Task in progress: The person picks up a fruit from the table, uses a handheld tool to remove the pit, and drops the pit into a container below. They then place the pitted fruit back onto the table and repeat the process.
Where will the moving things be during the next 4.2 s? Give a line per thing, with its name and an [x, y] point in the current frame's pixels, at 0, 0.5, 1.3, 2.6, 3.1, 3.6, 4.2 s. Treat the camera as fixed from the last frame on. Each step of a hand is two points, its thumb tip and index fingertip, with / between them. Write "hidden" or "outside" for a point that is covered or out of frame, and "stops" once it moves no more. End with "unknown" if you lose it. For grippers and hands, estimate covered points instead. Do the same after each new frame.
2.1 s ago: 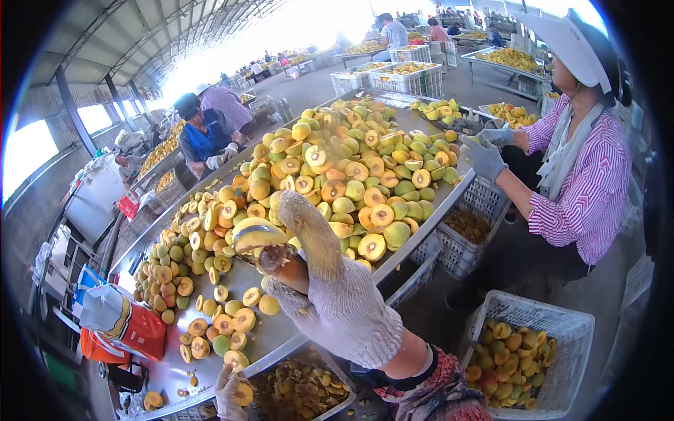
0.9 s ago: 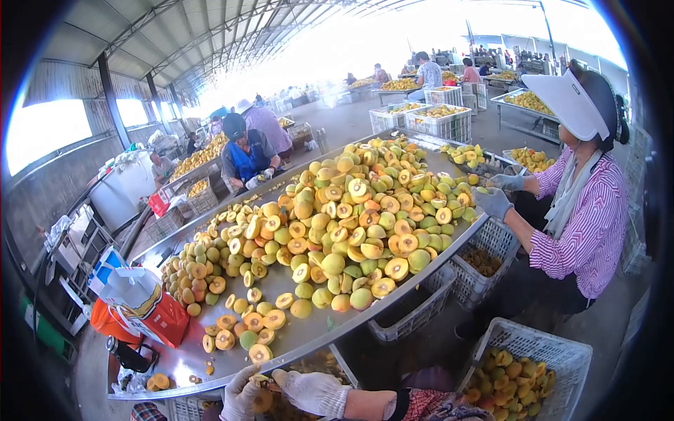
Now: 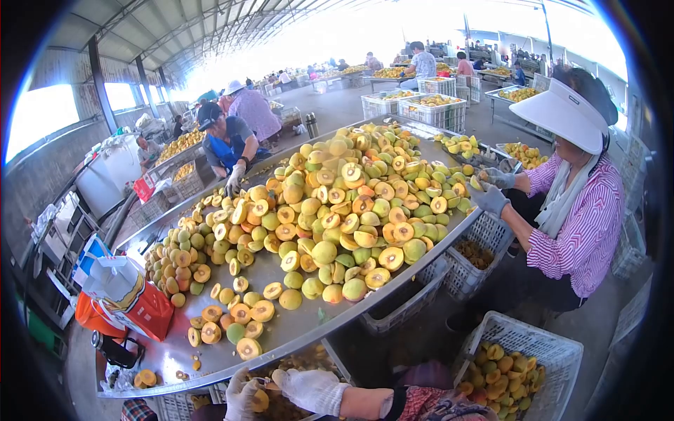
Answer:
wooden-handled metal pitting tool: [270, 384] [271, 381] [279, 379] [292, 344] [311, 309] [286, 353] [272, 367]
yellow-orange peach half: [259, 401] [272, 400] hidden hidden hidden [253, 368] [253, 359]
left hand: [255, 381]/[252, 368] [252, 375]/[270, 363] [274, 378]/[279, 357] [258, 371]/[284, 364] [259, 365]/[287, 366] [259, 357]/[258, 345] [232, 342]/[250, 340]
right hand: [280, 383]/[288, 383] [277, 391]/[276, 384] [283, 397]/[277, 383] [290, 361]/[288, 341] [307, 327]/[316, 294] [285, 363]/[283, 352] [272, 384]/[270, 366]

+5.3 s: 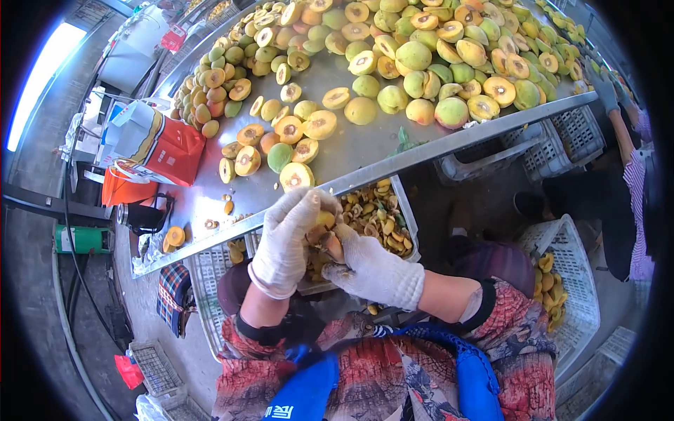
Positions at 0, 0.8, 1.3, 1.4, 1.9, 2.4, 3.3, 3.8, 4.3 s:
wooden-handled metal pitting tool: [330, 243] [328, 247] [327, 235] [323, 236] [332, 240] [325, 238] [334, 219] [359, 202] [364, 188]
yellow-orange peach half: [320, 224] [330, 223] [327, 210] [319, 208] [202, 237] hidden hidden hidden hidden
green peach half: [280, 158] [280, 158] [280, 158] [280, 158] [280, 158] [282, 151] [304, 212] [314, 217] [336, 206]
left hand: [303, 195]/[327, 200] [346, 200]/[345, 209] [325, 174]/[337, 195] [308, 170]/[328, 192] [201, 223]/[204, 227] [295, 149]/[279, 143] [266, 183]/[305, 180] [294, 199]/[313, 189] [330, 198]/[337, 184]
right hand: [329, 268]/[320, 240] [315, 268]/[318, 243] [325, 271]/[316, 264] [320, 276]/[316, 269] [344, 245]/[352, 233] [335, 254]/[336, 236] [333, 245]/[332, 221] [343, 219]/[339, 215] [346, 205]/[361, 180]

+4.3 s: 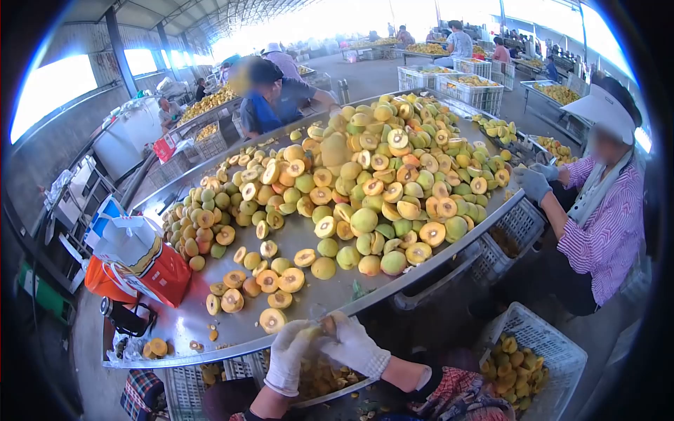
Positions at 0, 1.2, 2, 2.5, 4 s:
wooden-handled metal pitting tool: [327, 327] [313, 343] [306, 359] [307, 367] [313, 379]
green peach half: [310, 339] [298, 334] [302, 351] [307, 352] [298, 364]
left hand: [306, 334]/[309, 325] [274, 325]/[290, 314] [285, 347]/[291, 335] [295, 345]/[297, 338] [306, 359]/[302, 352]
right hand: [316, 338]/[326, 322] [311, 362]/[312, 343] [308, 378]/[304, 359] [307, 381]/[307, 368] [307, 392]/[311, 382]

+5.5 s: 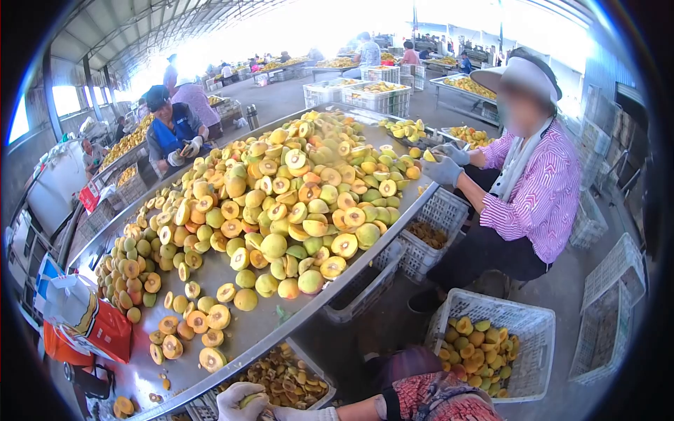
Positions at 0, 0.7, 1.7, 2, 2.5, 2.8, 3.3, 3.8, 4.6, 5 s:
wooden-handled metal pitting tool: [268, 416] [270, 409] hidden hidden hidden hidden hidden hidden [248, 370] [251, 380]
green peach half: [251, 401] [252, 397] hidden hidden hidden hidden hidden hidden [238, 364] [196, 385]
right hand: outside outside/[257, 417] unknown

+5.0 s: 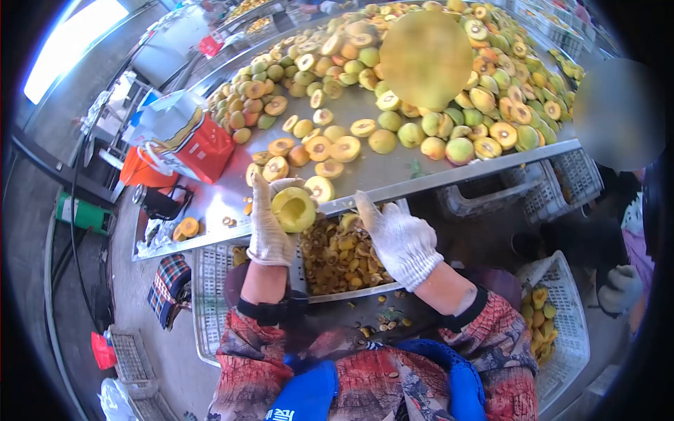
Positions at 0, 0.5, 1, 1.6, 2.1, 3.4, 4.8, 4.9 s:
wooden-handled metal pitting tool: [355, 227] [351, 243] [356, 217] [357, 225] [352, 233] [349, 243] [346, 251] [347, 253]
large yellow peach half: [319, 189] [319, 189] [321, 185] [334, 207] [348, 220] [340, 228] [337, 233] [339, 236]
left hand: [252, 177]/[293, 185] [271, 204]/[263, 192] [325, 188]/[317, 174] [299, 186]/[334, 183] [320, 201]/[341, 197] [323, 213]/[333, 202] [323, 216]/[338, 211] [327, 216]/[342, 217]
right hand: [379, 223]/[367, 200] [361, 253]/[367, 243] [348, 237]/[358, 220] [353, 247]/[356, 223] [352, 256]/[354, 233] [354, 261]/[354, 242] [347, 268]/[346, 246] [345, 273]/[346, 251]

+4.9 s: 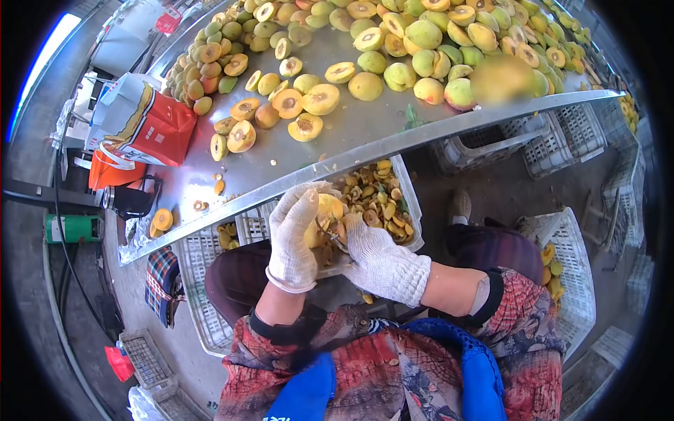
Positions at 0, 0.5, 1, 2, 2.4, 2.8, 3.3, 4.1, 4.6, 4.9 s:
wooden-handled metal pitting tool: [337, 233] [336, 234] [335, 249] [332, 240] [326, 216] [323, 220] [320, 225] [292, 167] [305, 164] [310, 166]
large yellow peach half: [324, 217] [321, 213] [325, 221] [325, 210] [309, 208] [200, 224] hidden hidden hidden hidden
orange peach half: [241, 137] [241, 137] [241, 137] [241, 137] [241, 137] [241, 137] [222, 130] [278, 191] [284, 196] [293, 200]
left hand: [305, 193]/[324, 188] [308, 194]/[331, 188] [337, 217]/[345, 208] [331, 199]/[343, 193] [292, 182]/[309, 179] [212, 213]/[207, 207] [237, 135]/[229, 123] [273, 183]/[267, 173] [255, 180]/[275, 168] [262, 177]/[287, 163]
right hand: [339, 259]/[336, 230] [330, 265]/[336, 239] [329, 277]/[337, 251] [325, 269]/[333, 248] [343, 230]/[339, 214] [342, 226]/[322, 206] [330, 231]/[336, 225] [287, 191]/[283, 162] [302, 186]/[299, 158] [306, 196]/[304, 159]

